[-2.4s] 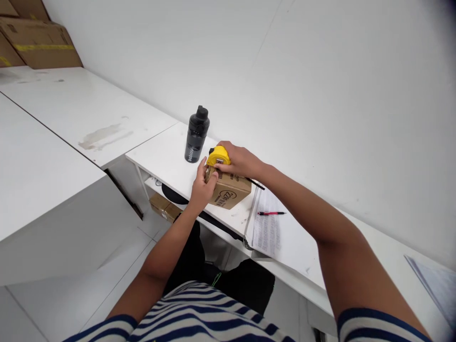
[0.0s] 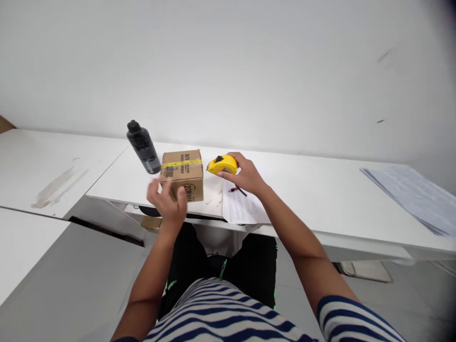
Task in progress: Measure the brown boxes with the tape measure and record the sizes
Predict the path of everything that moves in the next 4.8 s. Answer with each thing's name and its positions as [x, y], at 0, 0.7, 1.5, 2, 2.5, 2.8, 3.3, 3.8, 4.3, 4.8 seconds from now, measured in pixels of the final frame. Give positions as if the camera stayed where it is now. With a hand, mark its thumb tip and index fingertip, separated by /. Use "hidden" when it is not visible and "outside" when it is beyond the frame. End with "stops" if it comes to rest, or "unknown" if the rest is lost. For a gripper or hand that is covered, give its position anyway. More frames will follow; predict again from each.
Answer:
yellow tape measure: [223, 165] [233, 191] [234, 193] [233, 193] [233, 193] [232, 192] [234, 192] [232, 192] [226, 203] [196, 211]
red and black pen: [236, 188] [242, 181] [275, 204] [275, 204] [276, 204] [277, 205] [280, 206] [281, 204] [251, 192] [247, 192]
left hand: [185, 189]/[171, 177] [238, 195]/[236, 192] [239, 198]/[235, 195] [238, 197]/[234, 194] [238, 197]/[235, 195] [237, 196]/[234, 194] [238, 196]/[236, 194] [237, 196]/[235, 193] [231, 211]/[232, 203] [184, 218]/[188, 208]
right hand: [216, 174]/[221, 160] [251, 182]/[250, 180] [255, 198]/[263, 209] [255, 199]/[264, 211] [257, 199]/[268, 209] [258, 199]/[270, 209] [259, 198]/[272, 209] [262, 195]/[267, 207] [255, 198]/[251, 191] [192, 225]/[193, 198]

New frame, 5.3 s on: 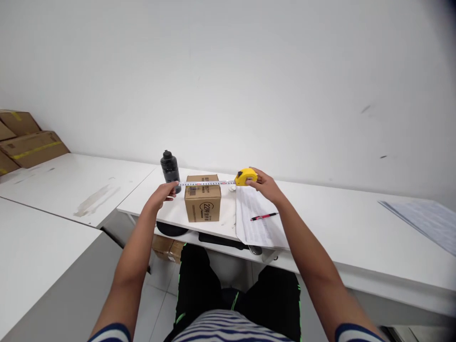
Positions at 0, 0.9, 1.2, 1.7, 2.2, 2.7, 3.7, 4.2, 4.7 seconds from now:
yellow tape measure: [247, 177] [201, 205] [207, 202] [239, 199] [191, 186] [235, 198] [203, 190] [244, 202] [244, 201]
small brown cardboard box with yellow tape: [203, 198] [203, 198] [203, 198] [201, 193] [203, 212] [208, 206] stops
left hand: [179, 181]/[174, 191] [207, 174]/[205, 177] [206, 164]/[207, 168] [205, 196]/[196, 175] [183, 201]/[181, 196] [189, 199]/[184, 196] unknown
right hand: [245, 183]/[244, 172] [195, 209]/[201, 194] [201, 206]/[209, 190] [235, 200]/[247, 192] [189, 190]/[188, 178] [233, 203]/[226, 192] [202, 195]/[196, 185] [242, 207]/[237, 196] [242, 208]/[238, 196]

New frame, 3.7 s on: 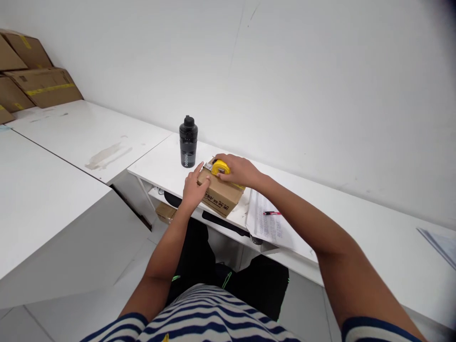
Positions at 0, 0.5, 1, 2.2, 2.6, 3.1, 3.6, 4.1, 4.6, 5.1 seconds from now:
yellow tape measure: [220, 168] [265, 192] [265, 191] [259, 197] [256, 204] [258, 189] [218, 166] [253, 197] [273, 238] [265, 215]
red and black pen: [272, 213] [272, 213] [272, 213] [272, 213] [272, 213] [272, 213] [272, 213] [272, 213] [272, 213] [333, 235]
right hand: [219, 174]/[214, 161] [262, 197]/[258, 183] [262, 198]/[260, 184] [253, 202]/[258, 189] [250, 208]/[253, 196] [253, 194]/[254, 179] [216, 173]/[214, 156] [248, 207]/[255, 184] [298, 234]/[284, 222] [320, 211]/[300, 215]

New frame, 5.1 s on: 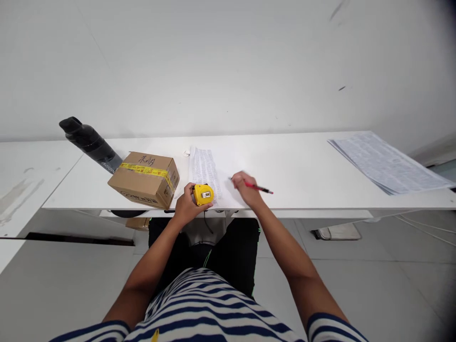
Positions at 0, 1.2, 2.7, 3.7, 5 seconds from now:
yellow tape measure: [204, 195] [204, 195] [195, 182] [187, 200] [191, 200]
red and black pen: [255, 187] [238, 193] [238, 191] [196, 195] [196, 195]
left hand: [210, 204]/[194, 184] [211, 207]/[195, 186] [191, 191]/[186, 180] [187, 212]/[188, 206] [108, 186]/[108, 197]
right hand: [236, 172]/[229, 181] [219, 191]/[224, 203] [225, 187]/[228, 199] [189, 202]/[198, 197] [188, 209]/[200, 184]

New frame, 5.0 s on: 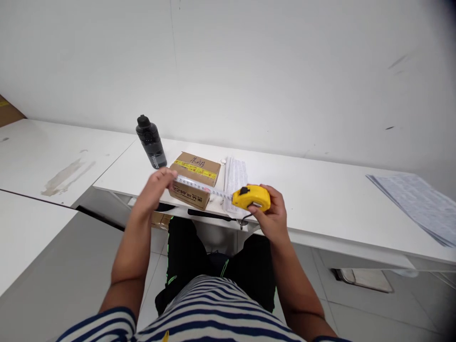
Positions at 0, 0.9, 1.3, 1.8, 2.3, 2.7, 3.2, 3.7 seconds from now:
yellow tape measure: [252, 199] [226, 179] [227, 180] [223, 194] [217, 189] [215, 145] [208, 152] [211, 149]
left hand: [178, 172]/[172, 181] [181, 161]/[174, 167] [178, 158]/[174, 161] [205, 178]/[195, 179] [189, 191]/[181, 198] [173, 200]/[169, 209] [183, 178]/[161, 180] [178, 180]/[165, 177]
right hand: [246, 206]/[258, 187] [222, 186]/[228, 168] [223, 189]/[230, 171] [219, 205]/[227, 188] [221, 194]/[218, 180] [227, 143]/[216, 141] [216, 148]/[208, 148] [222, 145]/[212, 142]

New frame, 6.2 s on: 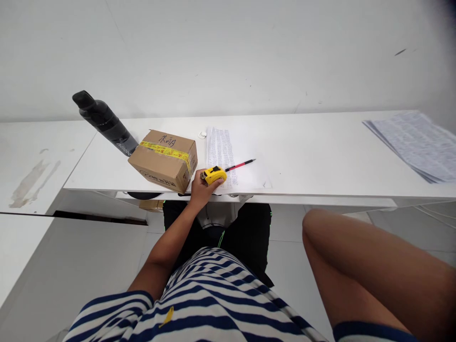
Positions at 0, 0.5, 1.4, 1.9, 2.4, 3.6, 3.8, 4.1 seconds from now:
yellow tape measure: [214, 176] [215, 176] [191, 212] [206, 181] [195, 145] [172, 115] [201, 120] [198, 125]
small brown cardboard box with yellow tape: [164, 161] [164, 161] [164, 161] [164, 161] [164, 161] [161, 167] [159, 166] [147, 162]
left hand: [222, 179]/[209, 172] [223, 181]/[210, 173] [173, 228]/[178, 191] [126, 148]/[118, 162] [132, 153]/[125, 162] [176, 180]/[157, 159] [173, 181]/[157, 153] [132, 172]/[132, 167]

